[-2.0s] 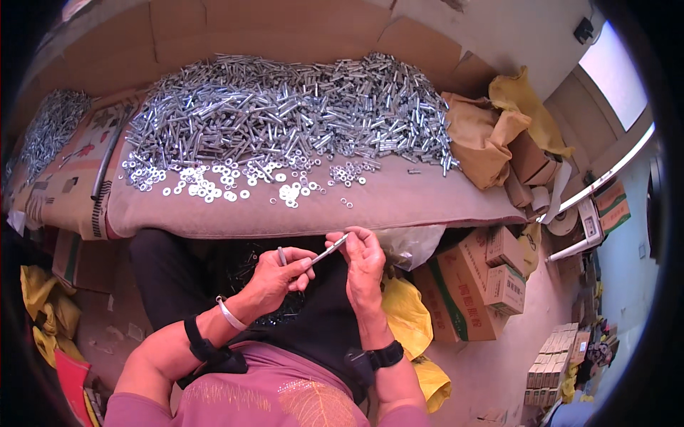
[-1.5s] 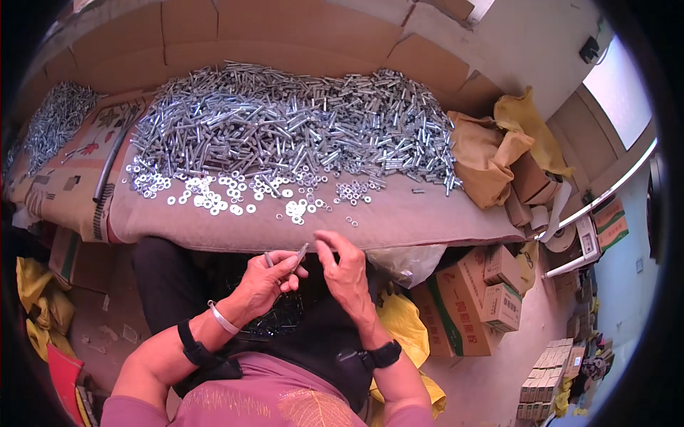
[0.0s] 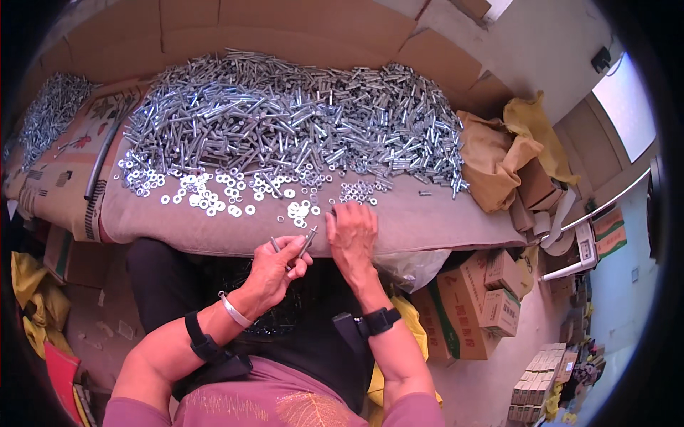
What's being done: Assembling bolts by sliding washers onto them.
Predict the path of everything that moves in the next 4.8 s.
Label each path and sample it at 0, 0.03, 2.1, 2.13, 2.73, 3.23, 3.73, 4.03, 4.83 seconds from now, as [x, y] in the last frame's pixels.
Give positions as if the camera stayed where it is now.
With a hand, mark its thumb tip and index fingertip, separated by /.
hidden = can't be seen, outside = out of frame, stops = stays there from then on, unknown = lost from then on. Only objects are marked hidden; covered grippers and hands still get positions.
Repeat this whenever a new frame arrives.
steel bolt: [305, 246] [304, 245] [310, 250] [310, 252] [306, 261] [303, 258] [303, 263] [298, 255] [299, 251]
steel bolt: [275, 244] [274, 244] [276, 251] [276, 253] [273, 260] [269, 263] [280, 280] [273, 268] [263, 255]
metal sleeve: [306, 244] [305, 244] [311, 248] [311, 250] [307, 260] [303, 258] hidden hidden [299, 251]
small steel washer: hidden hidden [319, 233] [319, 234] [315, 252] hidden hidden hidden hidden
small hex nut: hidden hidden hidden hidden [320, 247] [313, 251] [310, 258] [304, 251] hidden
left hand: [299, 238]/[304, 244] [299, 237]/[305, 244] [299, 248]/[307, 252] [299, 249]/[307, 253] [296, 260]/[304, 264] [295, 261]/[298, 264] [298, 269]/[298, 261] [291, 262]/[290, 256] [289, 250]/[297, 250]
right hand: [332, 216]/[338, 213] [330, 213]/[337, 213] [325, 233]/[324, 230] [325, 234]/[324, 231] [325, 252]/[325, 244] [319, 256]/[321, 247] [314, 243]/[306, 252] [316, 240]/[300, 245] [339, 216]/[335, 206]

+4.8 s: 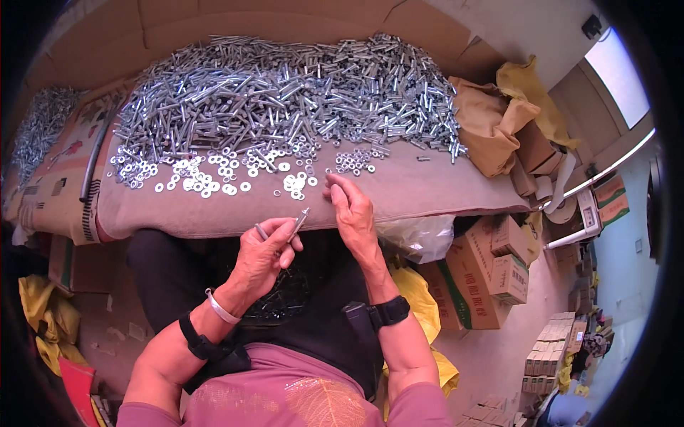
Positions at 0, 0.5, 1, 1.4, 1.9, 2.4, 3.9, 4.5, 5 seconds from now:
steel bolt: [298, 224] [307, 216] [325, 223] [327, 235] [327, 236] [294, 232] hidden hidden hidden
steel bolt: [262, 232] [274, 225] [286, 229] [290, 236] [305, 251] [273, 248] [323, 230] [316, 233] [315, 228]
metal sleeve: [298, 224] [307, 216] [325, 223] [327, 235] [309, 234] [293, 233] hidden hidden hidden
small hex nut: hidden [333, 204] [334, 214] [336, 225] [331, 233] [300, 226] hidden hidden hidden
left hand: [288, 224]/[296, 223] [300, 218]/[304, 221] [316, 227]/[318, 230] [316, 238]/[322, 244] [326, 241]/[325, 233] [288, 242]/[287, 237] [313, 235]/[317, 234] [306, 239]/[312, 239] [307, 233]/[311, 234]
right hand: [336, 185]/[332, 177] [338, 209]/[340, 202] [341, 218]/[339, 210] [342, 228]/[337, 222] [340, 198]/[315, 196] [290, 255]/[290, 239] [378, 159]/[385, 154] [377, 157]/[382, 154] [377, 161]/[379, 152]

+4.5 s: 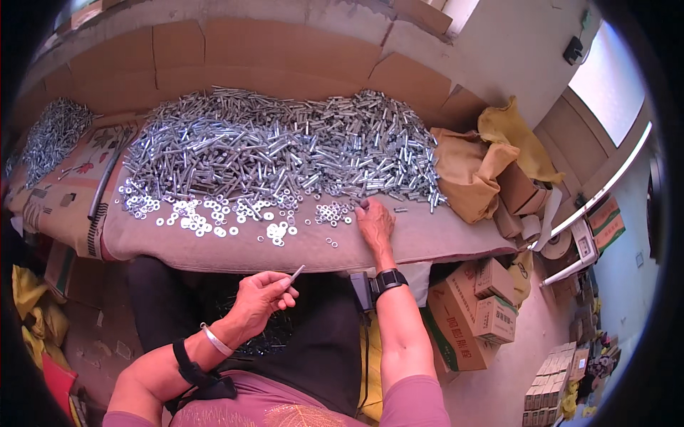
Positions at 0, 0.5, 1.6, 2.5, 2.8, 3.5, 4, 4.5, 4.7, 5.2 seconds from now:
steel bolt: [295, 275] [294, 271] [308, 295] [272, 259] [276, 257] [285, 273] [282, 253] [291, 261] [294, 258] [277, 250]
metal sleeve: [362, 204] hidden [317, 291] [272, 259] [276, 257] [285, 273] [282, 253] [291, 261] [294, 258] [277, 250]
left hand: [285, 280]/[291, 281] [286, 274]/[291, 276] [302, 291]/[309, 289] [266, 259]/[272, 265] [271, 259]/[275, 264] [281, 265]/[287, 272] [275, 255]/[279, 262] [285, 262]/[290, 267] [283, 263]/[289, 268] [269, 254]/[273, 258]
right hand: [359, 209]/[365, 205] [358, 212]/[361, 204] [318, 288]/[317, 283] [295, 231]/[299, 228] [297, 228]/[300, 224] [295, 265]/[294, 256] [309, 221]/[313, 220] [299, 248]/[300, 245] [305, 249]/[303, 247] [291, 239]/[289, 236]

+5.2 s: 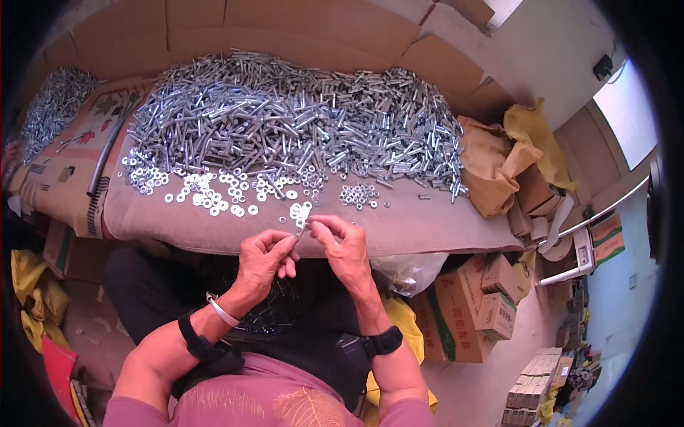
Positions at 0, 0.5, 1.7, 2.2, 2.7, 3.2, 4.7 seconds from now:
steel bolt: [299, 234] [295, 234] [295, 263] [266, 278] hidden hidden hidden
metal sleeve: [299, 234] [295, 234] [297, 263] [266, 278] hidden hidden hidden
left hand: [291, 238]/[294, 242] [286, 234]/[291, 238] [293, 272]/[294, 270] [255, 275]/[255, 268] [255, 286]/[257, 281] [259, 290]/[261, 286] [116, 158]/[117, 143]
right hand: [316, 223]/[313, 219] [324, 188]/[329, 188] [300, 242]/[297, 244] [311, 269]/[324, 250] [277, 241]/[291, 215] [334, 207]/[347, 189] [363, 214]/[371, 202]

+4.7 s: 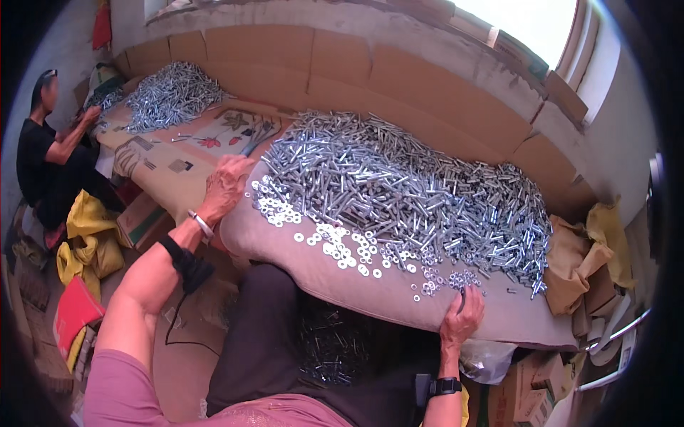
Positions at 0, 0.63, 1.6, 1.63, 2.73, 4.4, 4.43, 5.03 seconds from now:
bunch of steel bolts: hidden hidden [278, 146] [279, 146] [320, 149] [390, 307] [391, 307] [312, 280]
left hand: [247, 178]/[251, 164] [268, 162]/[282, 147] [273, 161]/[278, 155] [273, 161]/[277, 155] [331, 147]/[327, 162] [392, 316]/[403, 316] [393, 316]/[404, 315] [324, 282]/[330, 281]
right hand: [459, 297]/[468, 287] [463, 302]/[469, 292] [465, 303]/[469, 294] [465, 303]/[469, 294] [454, 301]/[464, 289] [414, 309]/[415, 304] [409, 310]/[411, 305] [355, 289]/[354, 281]

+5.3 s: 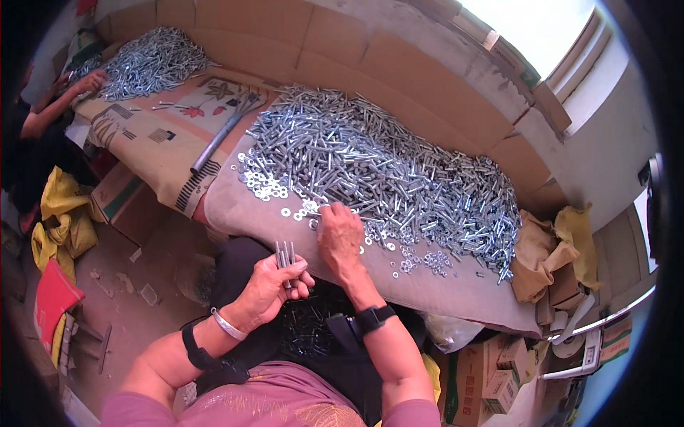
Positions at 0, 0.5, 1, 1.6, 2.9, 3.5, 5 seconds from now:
bunch of steel bolts: [285, 259] [301, 263] [325, 270] [326, 257] [308, 268] [331, 299] [390, 294]
left hand: [299, 260]/[303, 263] [311, 259]/[324, 262] [339, 268]/[348, 274] [336, 249]/[347, 247] [321, 267]/[329, 265] [342, 310]/[347, 303] [398, 305]/[403, 307]
right hand: [325, 219]/[324, 215] [340, 244]/[339, 234] [382, 250]/[384, 242] [363, 249]/[365, 244] [345, 252]/[347, 242] [390, 281]/[397, 270] [437, 270]/[450, 266]

